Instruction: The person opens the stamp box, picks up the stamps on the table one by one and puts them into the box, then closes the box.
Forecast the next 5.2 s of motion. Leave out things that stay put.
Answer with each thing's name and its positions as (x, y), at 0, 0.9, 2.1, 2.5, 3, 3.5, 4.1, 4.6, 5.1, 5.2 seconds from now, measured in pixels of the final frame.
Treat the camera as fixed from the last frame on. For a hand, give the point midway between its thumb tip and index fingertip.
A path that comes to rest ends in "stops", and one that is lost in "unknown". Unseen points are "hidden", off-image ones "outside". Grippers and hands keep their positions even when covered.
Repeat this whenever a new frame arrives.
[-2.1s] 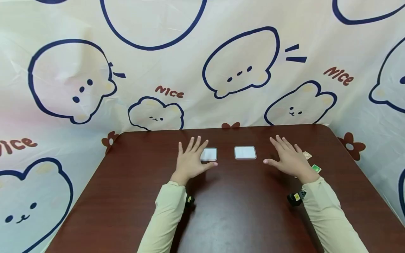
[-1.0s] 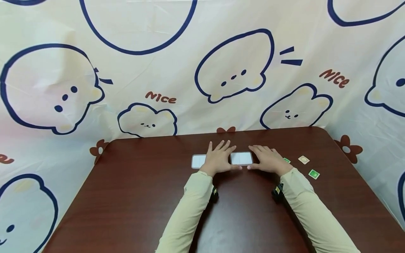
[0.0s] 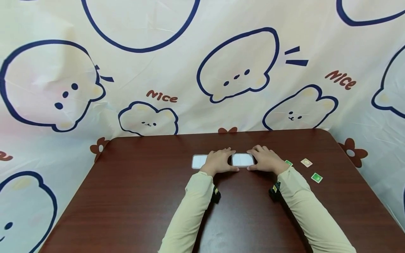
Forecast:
clear plastic box lid: (243, 160) (243, 159) (249, 180) (248, 188) stops
left hand: (234, 159) (231, 159) (231, 159) (231, 159) (231, 158) (231, 158) (219, 153) (196, 157) (192, 160) (191, 160)
right hand: (243, 159) (243, 160) (250, 180) (250, 187) (250, 189) (250, 186) (244, 177) (225, 167) (211, 159) (209, 159)

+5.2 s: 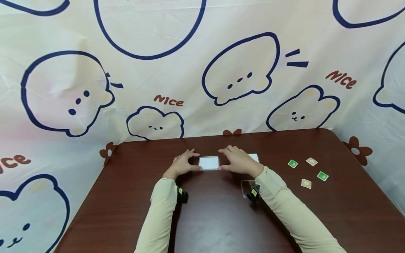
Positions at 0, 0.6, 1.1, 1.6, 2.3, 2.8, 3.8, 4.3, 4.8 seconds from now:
clear plastic box lid: (209, 163) (209, 163) (207, 162) (206, 163) (206, 163) (207, 172) (207, 192) stops
right hand: (215, 160) (211, 162) (211, 162) (211, 163) (211, 163) (212, 172) (211, 192) (211, 192) (214, 191)

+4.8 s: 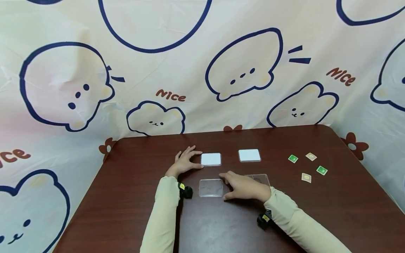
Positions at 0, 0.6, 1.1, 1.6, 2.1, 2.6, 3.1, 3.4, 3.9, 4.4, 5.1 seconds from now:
green stamp: (293, 159) (293, 159) (293, 159) (293, 159) (293, 159) (293, 158) (293, 159) (292, 160) (290, 159) (275, 156) (253, 152)
left hand: (199, 159) (203, 146) (228, 145) (240, 150) (241, 153) stops
right hand: (217, 187) (242, 171) (272, 160) (286, 159) (290, 158) (289, 159) (288, 160) (287, 161) (285, 161) (271, 157) (248, 155)

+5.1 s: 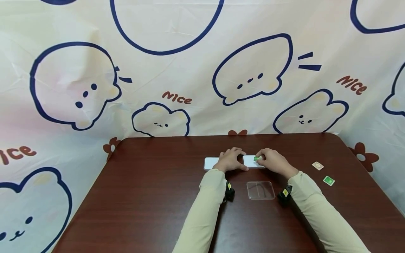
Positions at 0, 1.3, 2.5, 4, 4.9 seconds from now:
green stamp: (258, 158) (250, 160) stops
right hand: (253, 160) (245, 159) (318, 164) (327, 181) (324, 180)

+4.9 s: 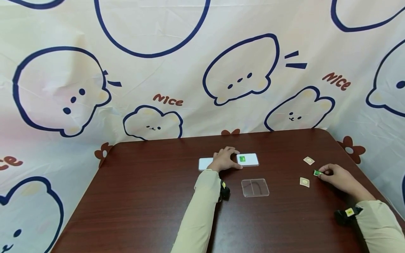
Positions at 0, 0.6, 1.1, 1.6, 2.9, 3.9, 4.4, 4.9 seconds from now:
green stamp: (318, 174) (293, 159) (270, 156) (258, 156) (252, 158) stops
right hand: (315, 174) (290, 161) (267, 157) (255, 157) (249, 158) (270, 160) (285, 168) (294, 176)

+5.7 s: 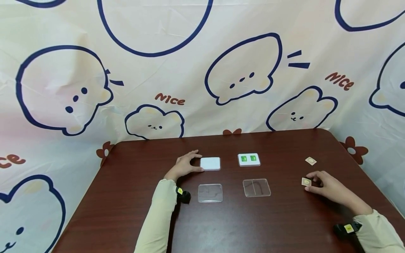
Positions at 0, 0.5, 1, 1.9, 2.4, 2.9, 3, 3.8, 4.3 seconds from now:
beige stamp: (306, 182) (305, 183) (299, 178) (258, 158) (236, 157) (219, 161) (216, 162) (207, 162) (206, 163)
right hand: (301, 184) (300, 184) (294, 180) (254, 158) (231, 158) (214, 162) (211, 162) (202, 163) (201, 163)

